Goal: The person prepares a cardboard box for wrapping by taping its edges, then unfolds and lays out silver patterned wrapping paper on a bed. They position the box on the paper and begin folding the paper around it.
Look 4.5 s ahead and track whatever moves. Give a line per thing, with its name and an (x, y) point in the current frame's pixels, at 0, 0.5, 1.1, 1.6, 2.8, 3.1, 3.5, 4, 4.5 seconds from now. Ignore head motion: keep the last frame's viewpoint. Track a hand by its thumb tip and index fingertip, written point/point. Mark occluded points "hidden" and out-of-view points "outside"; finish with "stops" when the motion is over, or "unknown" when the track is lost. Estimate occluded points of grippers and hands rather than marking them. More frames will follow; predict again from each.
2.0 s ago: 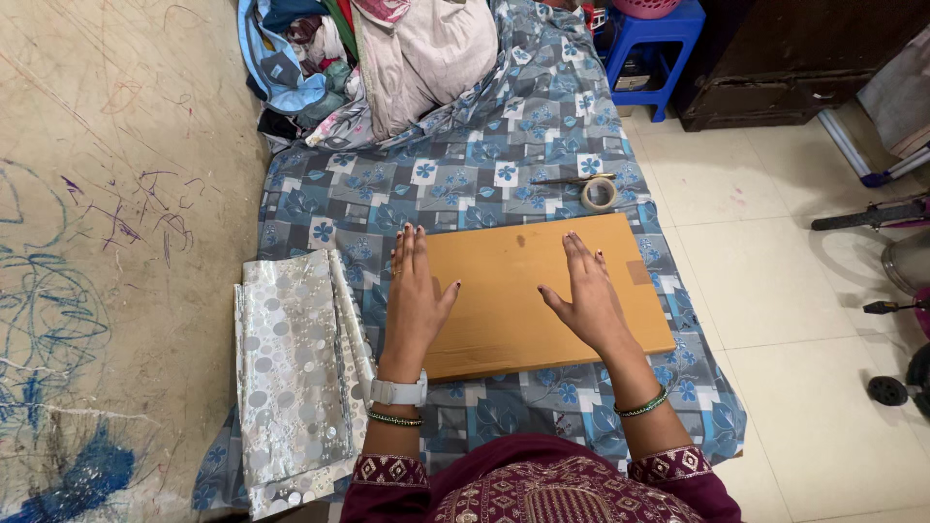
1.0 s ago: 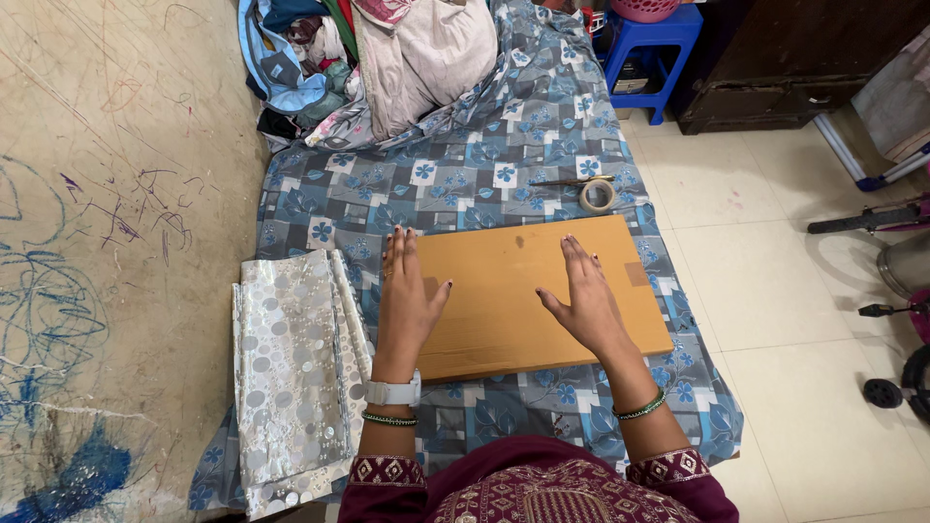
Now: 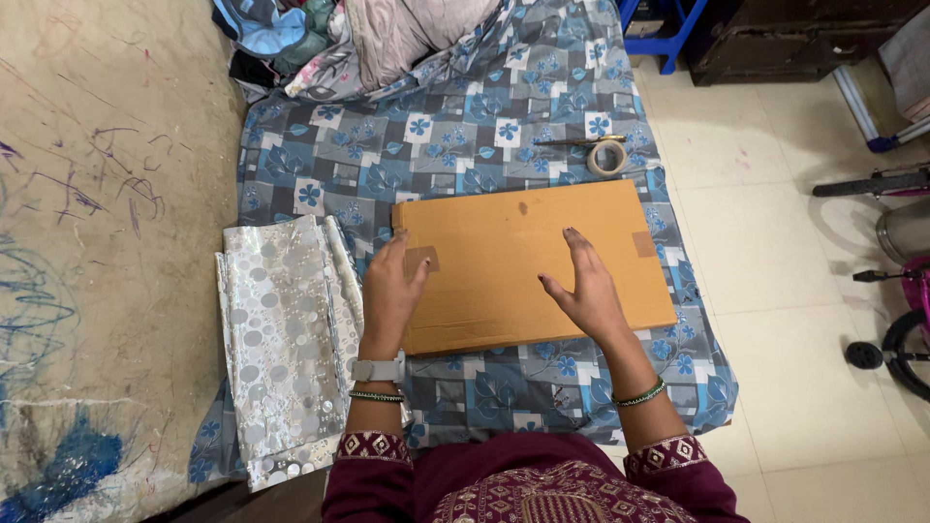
flat brown cardboard box: (529, 267) (529, 267) (529, 267) (530, 258) (520, 238) (493, 178) (503, 193) (492, 171) (492, 171)
silver patterned wrapping paper: (291, 349) (291, 349) (291, 349) (291, 349) (291, 349) (291, 349) (291, 349) (291, 349) (326, 325)
left hand: (425, 260)/(405, 229) (424, 229)/(429, 224) (415, 268)/(381, 256) (428, 276)/(404, 280) (410, 348)/(396, 342) (459, 315)/(444, 316) (549, 303)/(548, 304) (401, 255)/(396, 253) (343, 316)/(303, 310)
right hand: (541, 277)/(569, 230) (540, 237)/(545, 222) (547, 247)/(557, 233) (583, 261)/(605, 247) (632, 222)/(636, 214) (566, 105)/(569, 97) (562, 169)/(568, 174) (483, 210)/(491, 192) (380, 279)/(389, 256)

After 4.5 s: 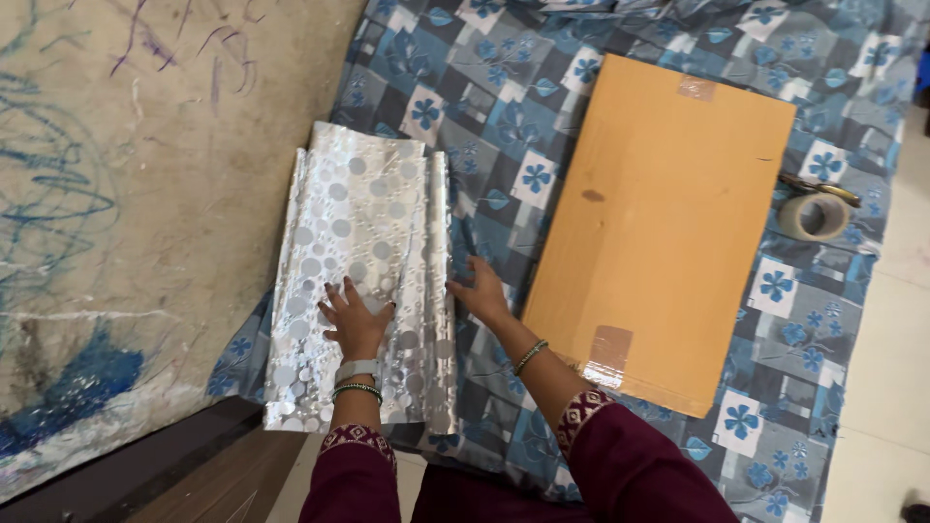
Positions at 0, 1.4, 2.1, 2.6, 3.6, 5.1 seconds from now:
flat brown cardboard box: (663, 230) (663, 230) (658, 246) (751, 282) (789, 48) (768, 150)
silver patterned wrapping paper: (366, 283) (417, 294) (387, 335) stops
left hand: (391, 309)/(349, 283) (495, 319)/(492, 291) (547, 275)/(536, 281) (563, 238)/(576, 247) outside (599, 56)/(616, 19)
right hand: (448, 284)/(469, 256) (628, 380)/(643, 410) (681, 383)/(699, 380) outside outside (792, 192)/(789, 182)

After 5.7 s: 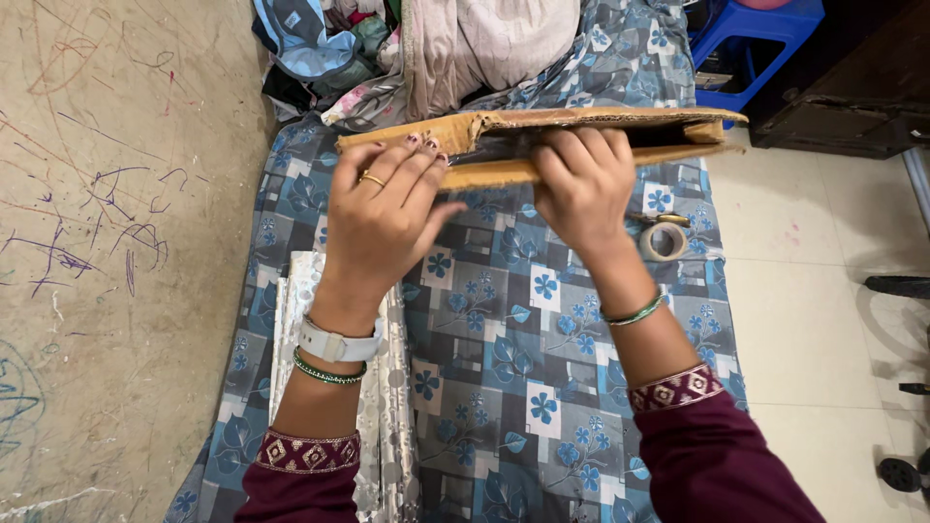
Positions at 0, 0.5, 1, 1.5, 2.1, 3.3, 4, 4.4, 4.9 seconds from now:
flat brown cardboard box: (523, 153) (557, 207) (630, 396) (645, 427) (656, 430) (644, 280) (608, 204) (624, 210) (671, 268)
roll of clear tape: (664, 241) (664, 241) hidden hidden hidden hidden (599, 244) (581, 276) (608, 409)
brass-handled scissors: (660, 219) (660, 219) (660, 219) (660, 219) (660, 219) (660, 219) (660, 219) (627, 240) (660, 377)
left hand: (451, 195)/(440, 162) (465, 218)/(466, 209) (503, 291)/(520, 284) (548, 324)/(530, 299) (538, 301)/(532, 290) (685, 240)/(619, 181) (584, 169)/(569, 127) (599, 187)/(578, 137) (663, 238)/(609, 191)
right hand: (537, 152)/(538, 151) (598, 202)/(582, 196) (660, 327)/(685, 329) (650, 346)/(708, 298) (681, 339)/(681, 328) (919, 275)/(898, 245) (622, 242)/(632, 223) (608, 266)/(614, 253) (638, 414)/(649, 400)

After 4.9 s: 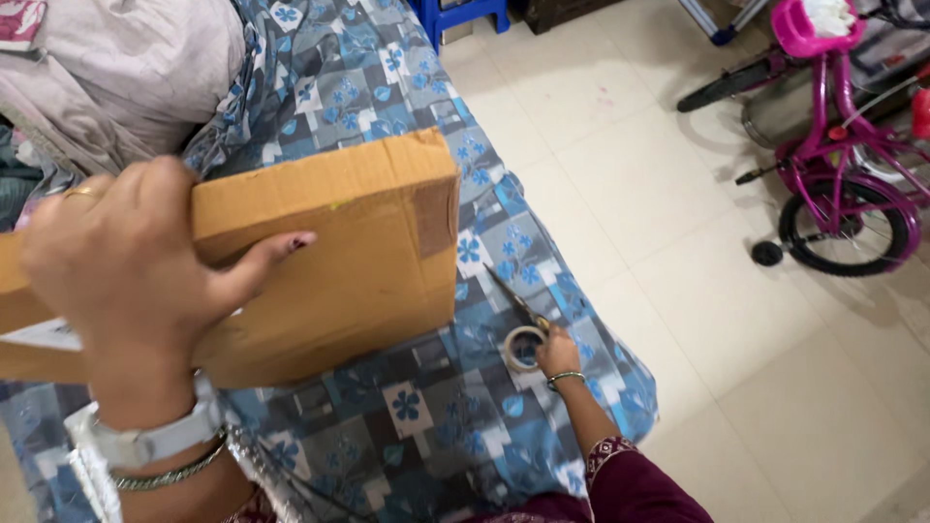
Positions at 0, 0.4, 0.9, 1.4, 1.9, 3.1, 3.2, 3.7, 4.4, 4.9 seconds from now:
flat brown cardboard box: (291, 276) (252, 381) outside outside outside stops
roll of clear tape: (525, 349) (545, 373) (715, 333) outside outside outside outside outside outside outside
brass-handled scissors: (526, 308) (547, 379) stops
left hand: (299, 234)/(171, 228) (342, 347)/(234, 298) (372, 513)/(345, 509) outside unknown
right hand: (543, 342)/(548, 323) (558, 374)/(559, 355) (752, 383)/(737, 321) outside outside outside outside outside outside outside

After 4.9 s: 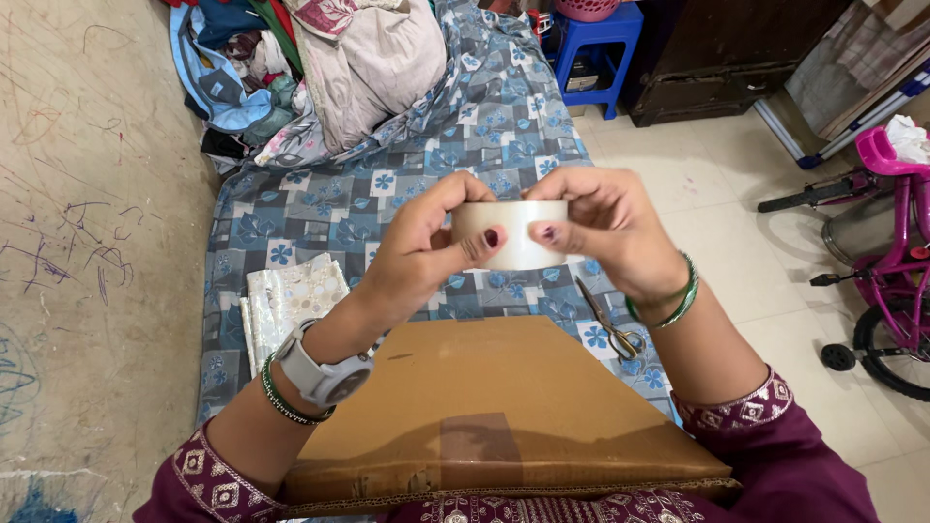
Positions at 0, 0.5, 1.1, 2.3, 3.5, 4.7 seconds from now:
roll of clear tape: (510, 234) (512, 244) (507, 256) (515, 269) (513, 278) (512, 281)
left hand: (494, 237)/(493, 222) (496, 257)/(493, 233) (505, 278)/(489, 251) (477, 287)/(482, 254) (513, 309)/(493, 281) (522, 311)/(501, 281)
right hand: (539, 234)/(532, 216) (550, 242)/(536, 221) (541, 266)/(526, 240) (567, 258)/(557, 208) (567, 277)/(558, 212) (556, 291)/(537, 261)

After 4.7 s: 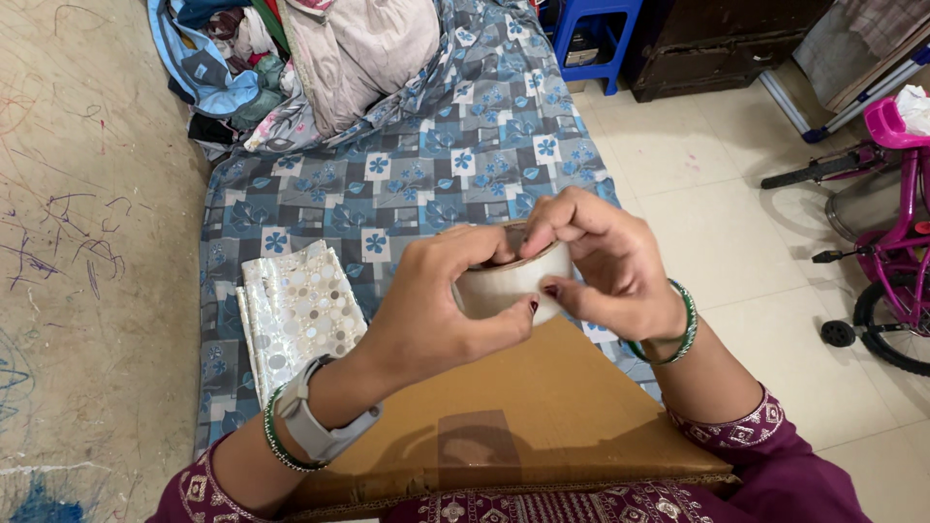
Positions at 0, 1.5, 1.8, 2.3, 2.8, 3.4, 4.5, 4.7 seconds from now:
roll of clear tape: (511, 276) (518, 202) (508, 230) (482, 275) (477, 284) (449, 254) stops
left hand: (522, 308)/(500, 276) (508, 249)/(501, 219) (482, 236)/(488, 219) (467, 229)/(451, 266) (464, 238)/(460, 262) (425, 225)/(436, 229) stops
right hand: (558, 286)/(538, 255) (545, 233)/(573, 206) (552, 254)/(539, 182) (510, 308)/(484, 247) (514, 278)/(479, 247) (491, 298)/(494, 267) (494, 298)/(499, 272) (491, 291)/(498, 271)

